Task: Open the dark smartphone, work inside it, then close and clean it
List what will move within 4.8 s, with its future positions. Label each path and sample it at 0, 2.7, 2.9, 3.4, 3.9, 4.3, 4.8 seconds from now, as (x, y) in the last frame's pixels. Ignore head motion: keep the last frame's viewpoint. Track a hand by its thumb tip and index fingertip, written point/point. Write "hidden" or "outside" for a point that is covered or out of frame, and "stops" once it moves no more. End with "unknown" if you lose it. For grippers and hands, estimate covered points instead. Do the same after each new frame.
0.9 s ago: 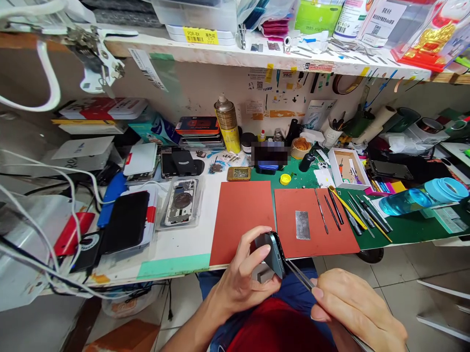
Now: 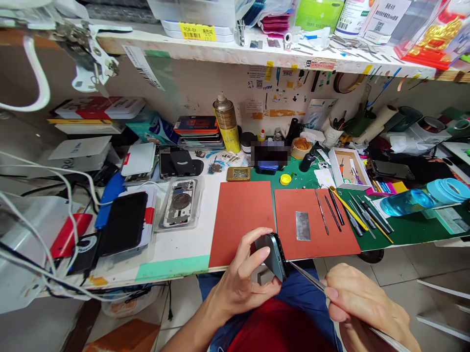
dark smartphone: (272, 256) (267, 269) (266, 283) (274, 296) (266, 292) (265, 289) (265, 288)
slim silver screwdriver: (342, 302) (341, 212) (347, 222) stops
left hand: (267, 268)/(269, 251) (265, 283)/(263, 264) (268, 308)/(272, 308) outside (254, 273)/(258, 249) (253, 274)/(258, 252) (250, 278)/(258, 256)
right hand: (330, 300)/(321, 296) (347, 215)/(344, 216) (326, 235)/(322, 236) (276, 299)/(272, 276) (266, 311)/(270, 267) (268, 312)/(271, 273) (271, 311)/(274, 274)

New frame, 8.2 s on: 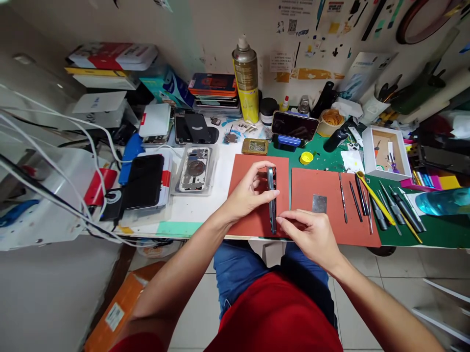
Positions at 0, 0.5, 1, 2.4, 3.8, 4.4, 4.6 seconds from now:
dark smartphone: (272, 200) (272, 201) (272, 201) (268, 216) (270, 209) stops
left hand: (280, 194)/(273, 169) (282, 195)/(273, 170) (281, 197)/(276, 169) (256, 229)/(252, 190) (257, 216)/(258, 195) stops
right hand: (280, 219)/(276, 224) (280, 222)/(277, 229) (282, 227)/(277, 235) (292, 233)/(290, 189) (297, 219)/(294, 211) (295, 220)/(292, 209) (313, 212)/(315, 209)

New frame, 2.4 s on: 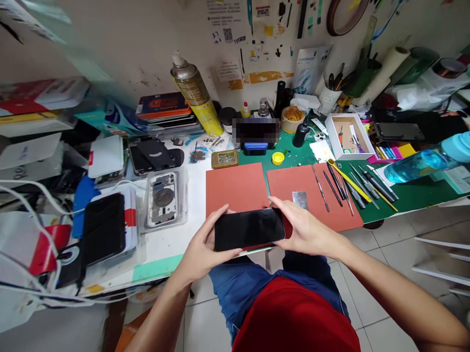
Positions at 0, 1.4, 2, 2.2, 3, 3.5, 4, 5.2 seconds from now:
thin metal pry card: (300, 200) (300, 200) (300, 200) (299, 201) (304, 202) (299, 220) (292, 220) (297, 221)
left hand: (240, 246)/(229, 206) (239, 231)/(236, 209) (237, 231)/(235, 211) (236, 231)/(235, 211) (239, 232)/(234, 212) stops
right hand: (278, 239)/(264, 197) (280, 223)/(276, 215) (277, 225)/(273, 214) (294, 212)/(296, 207) (294, 206)/(299, 207) (288, 220)/(285, 222) (286, 219)/(279, 218) (288, 220)/(284, 225)

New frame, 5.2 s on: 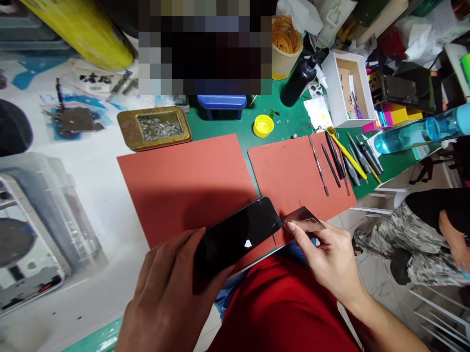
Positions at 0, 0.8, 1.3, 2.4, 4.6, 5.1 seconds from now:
dark smartphone: (236, 238) (237, 238) (239, 238) (239, 239) (252, 235) (227, 251)
thin metal pry card: (302, 221) (305, 212) (307, 219) (304, 229) (314, 204) (314, 204)
left hand: (224, 261)/(209, 227) (226, 260)/(209, 228) (223, 261)/(211, 228) (223, 260)/(211, 228) (240, 258)/(188, 211) (202, 224)/(177, 185)

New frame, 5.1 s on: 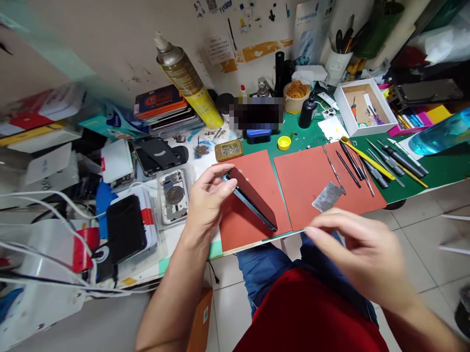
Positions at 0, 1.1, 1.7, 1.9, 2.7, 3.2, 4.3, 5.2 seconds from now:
dark smartphone: (250, 203) (258, 199) (261, 201) (262, 200) (257, 203) (255, 202) (253, 198) (252, 196)
left hand: (238, 179)/(231, 167) (257, 182)/(249, 167) (260, 185)/(258, 163) (260, 184)/(258, 165) (259, 192)/(248, 169) (255, 188)/(242, 168) (250, 182)/(238, 168) (249, 180)/(236, 170)
right hand: (320, 248)/(315, 257) (282, 220)/(281, 230) (287, 226)/(287, 239) (289, 227)/(290, 242) (293, 231)/(280, 231) (290, 232)/(277, 227) (291, 228)/(282, 231) (286, 226)/(278, 227)

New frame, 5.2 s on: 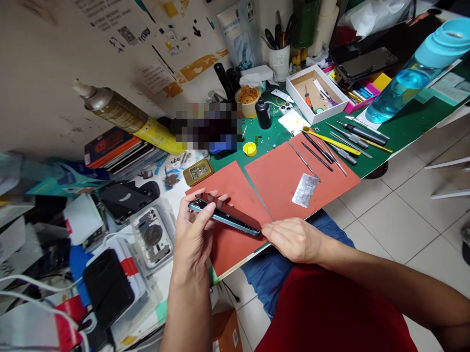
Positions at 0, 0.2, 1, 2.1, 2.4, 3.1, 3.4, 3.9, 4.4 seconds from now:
dark smartphone: (226, 215) (227, 215) (226, 216) (228, 221) (227, 222) (229, 225) (228, 226) (226, 227) (229, 237)
thin metal pry card: (305, 191) (305, 191) (305, 191) (306, 190) (290, 236) (276, 245) (297, 198) (298, 186) (298, 186)
left hand: (216, 201)/(204, 193) (215, 202)/(204, 194) (216, 203)/(204, 194) (219, 210)/(202, 198) (220, 211)/(202, 199) (225, 214)/(204, 201) (220, 215)/(201, 204) (213, 218)/(195, 209) (227, 242)/(196, 230)
right hand: (268, 234)/(262, 237) (269, 230)/(264, 235) (268, 227)/(263, 232) (305, 198)/(311, 181) (291, 229)/(284, 234) (273, 236)/(257, 247) (290, 201)/(297, 190) (284, 226)/(278, 232) (267, 232)/(268, 236)

